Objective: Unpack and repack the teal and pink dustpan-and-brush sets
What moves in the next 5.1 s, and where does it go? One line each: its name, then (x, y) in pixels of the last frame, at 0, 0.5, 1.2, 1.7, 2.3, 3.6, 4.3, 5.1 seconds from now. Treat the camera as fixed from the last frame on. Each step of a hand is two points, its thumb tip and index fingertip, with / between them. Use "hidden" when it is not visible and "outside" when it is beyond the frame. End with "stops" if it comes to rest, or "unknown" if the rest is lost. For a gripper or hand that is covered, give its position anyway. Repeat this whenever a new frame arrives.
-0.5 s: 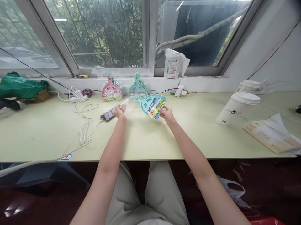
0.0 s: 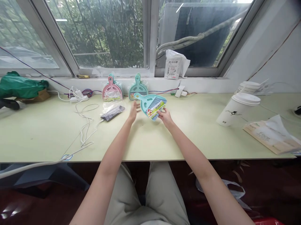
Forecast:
teal dustpan: (154, 104) (148, 109) (147, 116) (146, 120) (163, 120) (139, 109) (143, 108) (152, 109)
teal hand brush: (150, 103) (146, 109) (166, 115) (167, 123) (162, 119) (138, 107) (141, 107) (149, 107)
colorful label card: (156, 109) (172, 110) (175, 110) (175, 110) (175, 110) (161, 113) (162, 111) (155, 111)
left hand: (136, 103)/(134, 101) (140, 105)/(142, 105) (139, 109)/(140, 110) (137, 114)/(137, 115) (150, 118)/(153, 113) (138, 109)/(136, 106) (140, 108)/(139, 105) (152, 112)/(148, 107)
right hand: (157, 110)/(160, 108) (174, 106)/(168, 109) (167, 105)/(165, 109) (163, 117)/(166, 117) (158, 117)/(158, 116) (166, 112)/(163, 111) (162, 110)/(161, 107) unknown

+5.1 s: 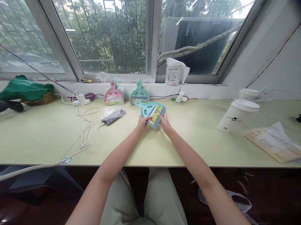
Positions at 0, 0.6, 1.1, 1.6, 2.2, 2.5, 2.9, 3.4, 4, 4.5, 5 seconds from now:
teal dustpan: (152, 113) (159, 112) (158, 115) (154, 115) (156, 106) (156, 107) (161, 102) (166, 102) (159, 103) (156, 107) (146, 109)
teal hand brush: (150, 111) (157, 111) (155, 114) (151, 114) (154, 104) (154, 104) (159, 100) (164, 99) (157, 101) (154, 104) (145, 107)
colorful label card: (156, 116) (162, 113) (163, 114) (157, 116) (159, 111) (159, 111) (163, 108) (166, 107) (161, 109) (159, 112) (148, 113)
clear plastic bag: (111, 112) (112, 114) (137, 118) (137, 109) (145, 100) (148, 102) (159, 101) (163, 102) (159, 105) (155, 108) (145, 110)
left hand: (152, 116)/(149, 111) (130, 114)/(129, 112) (137, 118)/(137, 117) (140, 113)/(141, 111) (148, 106)/(149, 106) (154, 110)/(153, 109) (155, 110)/(157, 108) (159, 110)/(159, 109) (156, 112)/(156, 108) (154, 115)/(152, 112) (142, 114)/(143, 111)

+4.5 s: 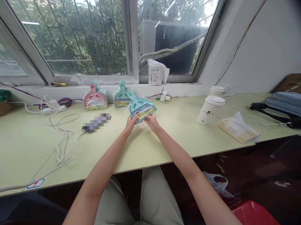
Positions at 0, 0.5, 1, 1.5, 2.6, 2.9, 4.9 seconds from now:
teal dustpan: (141, 109) (131, 111) (135, 114) (145, 112) (120, 100) (121, 97) (122, 97)
teal hand brush: (139, 106) (130, 109) (135, 112) (145, 110) (121, 99) (121, 95) (122, 96)
colorful label card: (144, 114) (133, 115) (137, 118) (147, 118) (124, 108) (124, 105) (122, 106)
clear plastic bag: (140, 110) (130, 113) (134, 116) (144, 114) (120, 101) (121, 98) (122, 98)
left hand: (140, 116)/(138, 114) (128, 117)/(129, 114) (133, 119)/(133, 115) (143, 121)/(136, 110) (114, 110)/(114, 106) (117, 104)/(115, 101) unknown
right hand: (144, 116)/(145, 112) (147, 118)/(142, 113) (147, 113)/(145, 113) (152, 117)/(153, 115) (131, 107)/(131, 101) (131, 103)/(134, 96) (119, 124)/(116, 126)

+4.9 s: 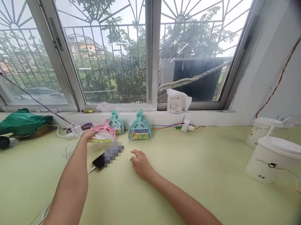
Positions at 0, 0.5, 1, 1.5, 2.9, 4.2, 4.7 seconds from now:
pink dustpan: hidden (124, 127) (136, 137) (150, 148) (157, 155) (159, 152) (164, 157)
pink hand brush: hidden (122, 126) (134, 136) (147, 147) (154, 155) (156, 152) (158, 156)
clear plastic bag: hidden (124, 126) (136, 134) (148, 141) (145, 138) (104, 154) (104, 154)
right hand: (133, 161)/(130, 163) (144, 159)/(139, 153) (156, 164)/(155, 153) (162, 154)/(162, 152) (168, 156)/(169, 154) (170, 155)/(170, 152) (158, 158)/(160, 149)

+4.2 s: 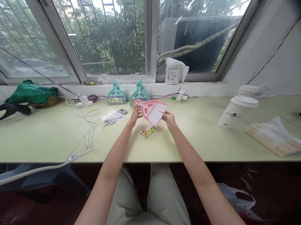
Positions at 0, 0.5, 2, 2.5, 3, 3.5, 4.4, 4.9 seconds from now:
pink dustpan: (154, 111) (157, 110) (136, 104) (143, 119) (146, 118) (151, 119) (151, 122) (138, 110)
pink hand brush: (152, 111) (153, 108) (152, 108) (169, 119) (162, 117) (151, 118) (150, 120) (136, 109)
left hand: (137, 104)/(141, 106) (150, 110)/(150, 113) (131, 104)/(131, 99) (132, 111)/(134, 116) (137, 116)/(137, 119) (139, 117)/(141, 112) (139, 116)/(139, 111) (133, 110)/(132, 108)
right hand: (163, 114)/(163, 112) (153, 113)/(155, 107) (151, 99)/(155, 103) (167, 117)/(168, 113) (156, 112)/(159, 112) (147, 116)/(147, 115) (145, 117)/(147, 117) (146, 119)/(149, 119)

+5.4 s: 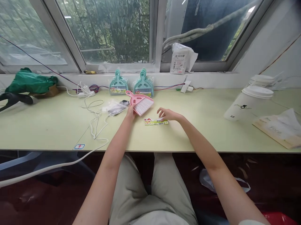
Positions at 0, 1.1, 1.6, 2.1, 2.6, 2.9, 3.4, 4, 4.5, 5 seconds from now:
pink dustpan: hidden (154, 101) (156, 100) (156, 101) (158, 101) (159, 101) (162, 108) (157, 112) (159, 103) (157, 102)
pink hand brush: hidden (151, 99) (154, 98) (153, 98) (156, 100) (156, 99) (159, 107) (154, 111) (157, 101) (154, 100)
colorful label card: (156, 122) (158, 105) (159, 105) (158, 105) (162, 105) (163, 104) (168, 108) (161, 111) (163, 105) (162, 104)
clear plastic bag: (114, 108) (114, 108) (114, 108) (114, 108) (114, 107) (138, 112) (136, 107) (136, 105) (145, 96) (146, 94)
right hand: (161, 121)/(158, 116) (161, 104)/(166, 99) (160, 105)/(162, 104) (159, 105)/(161, 105) (162, 106)/(164, 104) (162, 105)/(165, 104) (168, 109)/(168, 106) (162, 112)/(162, 110) (161, 107)/(163, 106) (161, 105)/(163, 104)

